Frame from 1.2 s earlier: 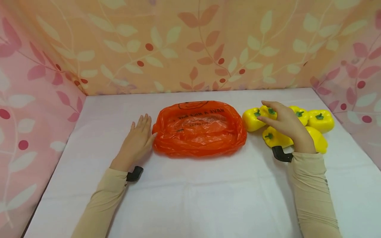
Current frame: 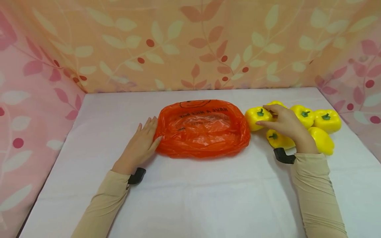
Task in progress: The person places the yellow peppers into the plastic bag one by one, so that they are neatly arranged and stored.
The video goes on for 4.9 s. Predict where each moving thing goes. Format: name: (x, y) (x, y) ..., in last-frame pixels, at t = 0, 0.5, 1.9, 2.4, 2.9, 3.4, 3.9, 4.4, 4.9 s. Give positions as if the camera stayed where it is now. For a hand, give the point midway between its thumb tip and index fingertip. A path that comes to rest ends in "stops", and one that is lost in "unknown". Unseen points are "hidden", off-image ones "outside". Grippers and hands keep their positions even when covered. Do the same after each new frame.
yellow bell pepper: (258, 118) (260, 113) (257, 107) (239, 105) (224, 106) (205, 108) (183, 113) (173, 117) (173, 118)
right hand: (260, 115) (264, 110) (265, 103) (244, 101) (228, 102) (208, 105) (183, 109) (172, 113) (172, 114)

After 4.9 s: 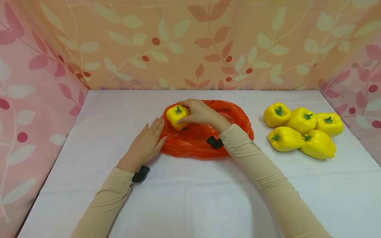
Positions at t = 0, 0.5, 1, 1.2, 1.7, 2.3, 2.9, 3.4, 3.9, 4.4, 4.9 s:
yellow bell pepper: (285, 139) (285, 139) (285, 139) (285, 139) (285, 139) (285, 139) (285, 139) (288, 138) (286, 137) (284, 136) (275, 134)
right hand: (176, 113) (179, 113) (187, 110) (194, 107) (219, 110) (258, 120) (286, 132) (287, 135) (286, 136) (287, 136) (280, 132)

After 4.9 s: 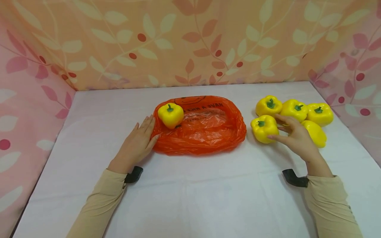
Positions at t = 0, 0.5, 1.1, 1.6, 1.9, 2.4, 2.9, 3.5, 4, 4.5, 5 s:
yellow bell pepper: (264, 128) (268, 129) (272, 124) (261, 115) (242, 114) (222, 115) (203, 119) (186, 125) (179, 129) (174, 131) (172, 132)
right hand: (272, 125) (275, 125) (281, 121) (270, 113) (250, 111) (229, 112) (209, 116) (191, 123) (184, 127) (178, 130) (176, 131)

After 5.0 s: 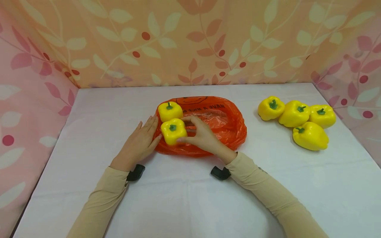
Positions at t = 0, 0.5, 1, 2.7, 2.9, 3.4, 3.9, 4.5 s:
right hand: (178, 130) (180, 128) (189, 122) (272, 96) (275, 96) (280, 97) (276, 102) (272, 103)

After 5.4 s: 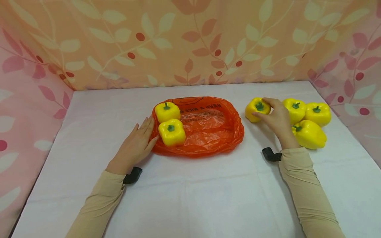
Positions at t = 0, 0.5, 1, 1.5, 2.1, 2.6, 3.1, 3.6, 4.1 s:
yellow bell pepper: (258, 110) (257, 109) (256, 110) (256, 109) (257, 108) (257, 105) (256, 101) (249, 98) (226, 99)

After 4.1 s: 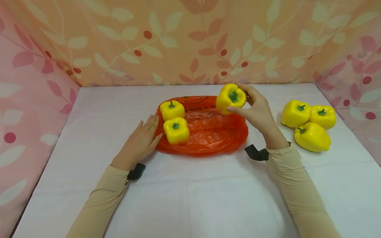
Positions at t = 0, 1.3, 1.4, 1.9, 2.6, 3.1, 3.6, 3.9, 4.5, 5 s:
yellow bell pepper: (231, 99) (199, 109) (198, 109) (196, 112) (196, 110) (197, 108) (196, 108) (193, 110) stops
right hand: (232, 95) (197, 106) (196, 105) (196, 107) (199, 110) (200, 107) (198, 108) (195, 108) (195, 108) (201, 107)

